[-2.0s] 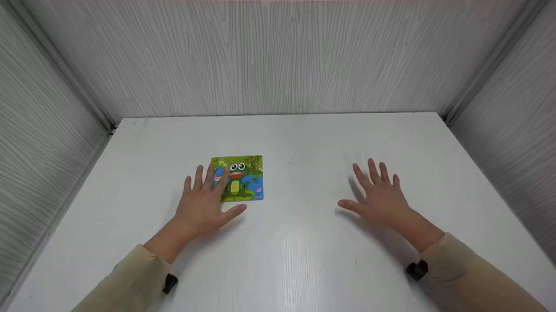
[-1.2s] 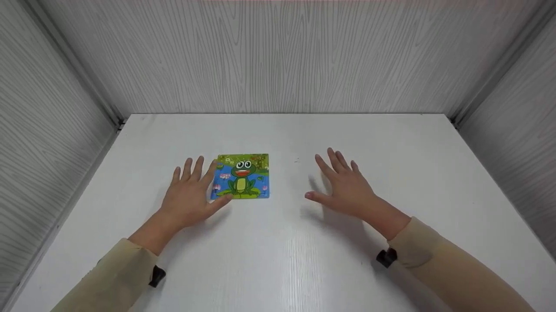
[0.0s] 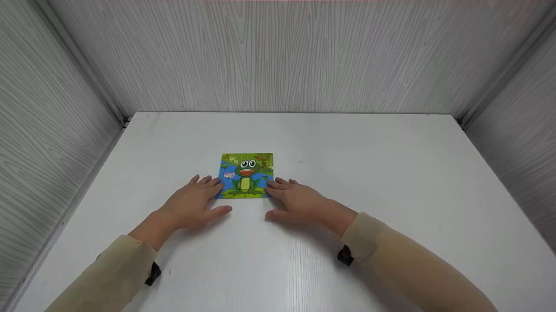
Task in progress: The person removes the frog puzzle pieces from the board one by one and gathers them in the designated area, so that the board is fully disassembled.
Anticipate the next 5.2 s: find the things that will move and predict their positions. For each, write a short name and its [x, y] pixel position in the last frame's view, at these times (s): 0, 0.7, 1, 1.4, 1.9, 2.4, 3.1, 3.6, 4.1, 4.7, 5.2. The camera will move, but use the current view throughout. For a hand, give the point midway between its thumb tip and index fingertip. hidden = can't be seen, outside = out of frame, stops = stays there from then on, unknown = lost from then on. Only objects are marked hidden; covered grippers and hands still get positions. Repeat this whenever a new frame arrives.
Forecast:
frog puzzle board: [246, 176] [264, 182] [275, 186] [290, 197] [301, 210] [308, 218] stops
green and blue corner puzzle piece: [232, 162] [248, 168] [259, 172] [273, 182] [283, 194] [288, 201] stops
puzzle piece with frog eyes: [248, 162] [265, 168] [276, 172] [290, 182] [301, 193] [307, 200] [307, 201] [307, 201] hidden hidden hidden
left hand: [225, 192] [241, 200] [253, 206] [266, 219] [277, 234] unknown
right hand: [262, 197] [282, 203] [295, 209] [312, 221] [325, 235] [333, 245] [333, 242] [315, 199] [292, 191] [286, 197] [285, 198]

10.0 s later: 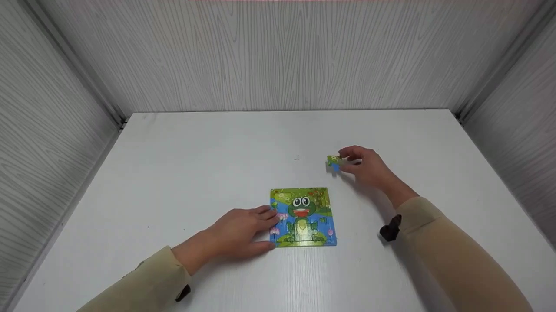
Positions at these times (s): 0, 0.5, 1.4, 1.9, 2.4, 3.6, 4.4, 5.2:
left hand: [274, 226] [274, 226] [274, 226] [275, 226] [275, 225] [289, 229] unknown
right hand: [336, 157] [333, 160] [333, 158] [311, 173] [298, 190] [294, 195] stops

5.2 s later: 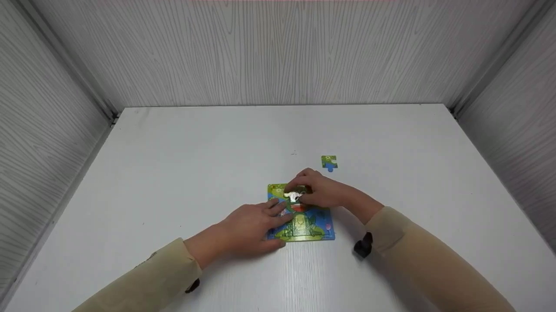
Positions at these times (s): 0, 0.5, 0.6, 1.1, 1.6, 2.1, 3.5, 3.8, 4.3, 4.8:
puzzle piece with frog eyes: [295, 195] [296, 193] [296, 193] [298, 193] [297, 193] [297, 192] [297, 188] [299, 179] [317, 165] [336, 158]
right hand: [288, 192] [289, 187] [290, 188] [289, 189] [288, 189] [288, 190] [289, 184] [294, 175] [314, 160] [333, 153]

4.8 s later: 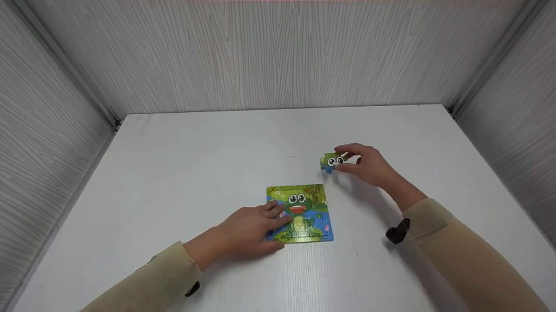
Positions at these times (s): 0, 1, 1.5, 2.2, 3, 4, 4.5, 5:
puzzle piece with frog eyes: [334, 159] [351, 160] stops
right hand: [332, 155] [350, 156] [350, 157] [350, 156] [351, 157] [340, 150] [317, 176] [307, 187]

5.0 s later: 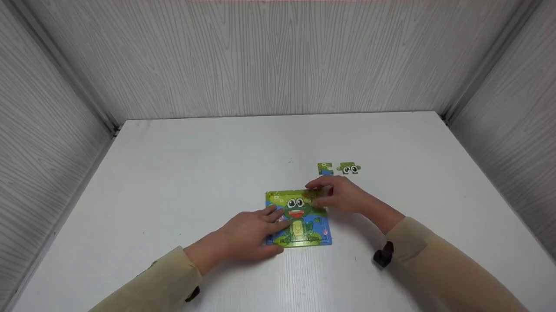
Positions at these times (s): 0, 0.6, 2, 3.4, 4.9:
right hand: [305, 191] [303, 199] stops

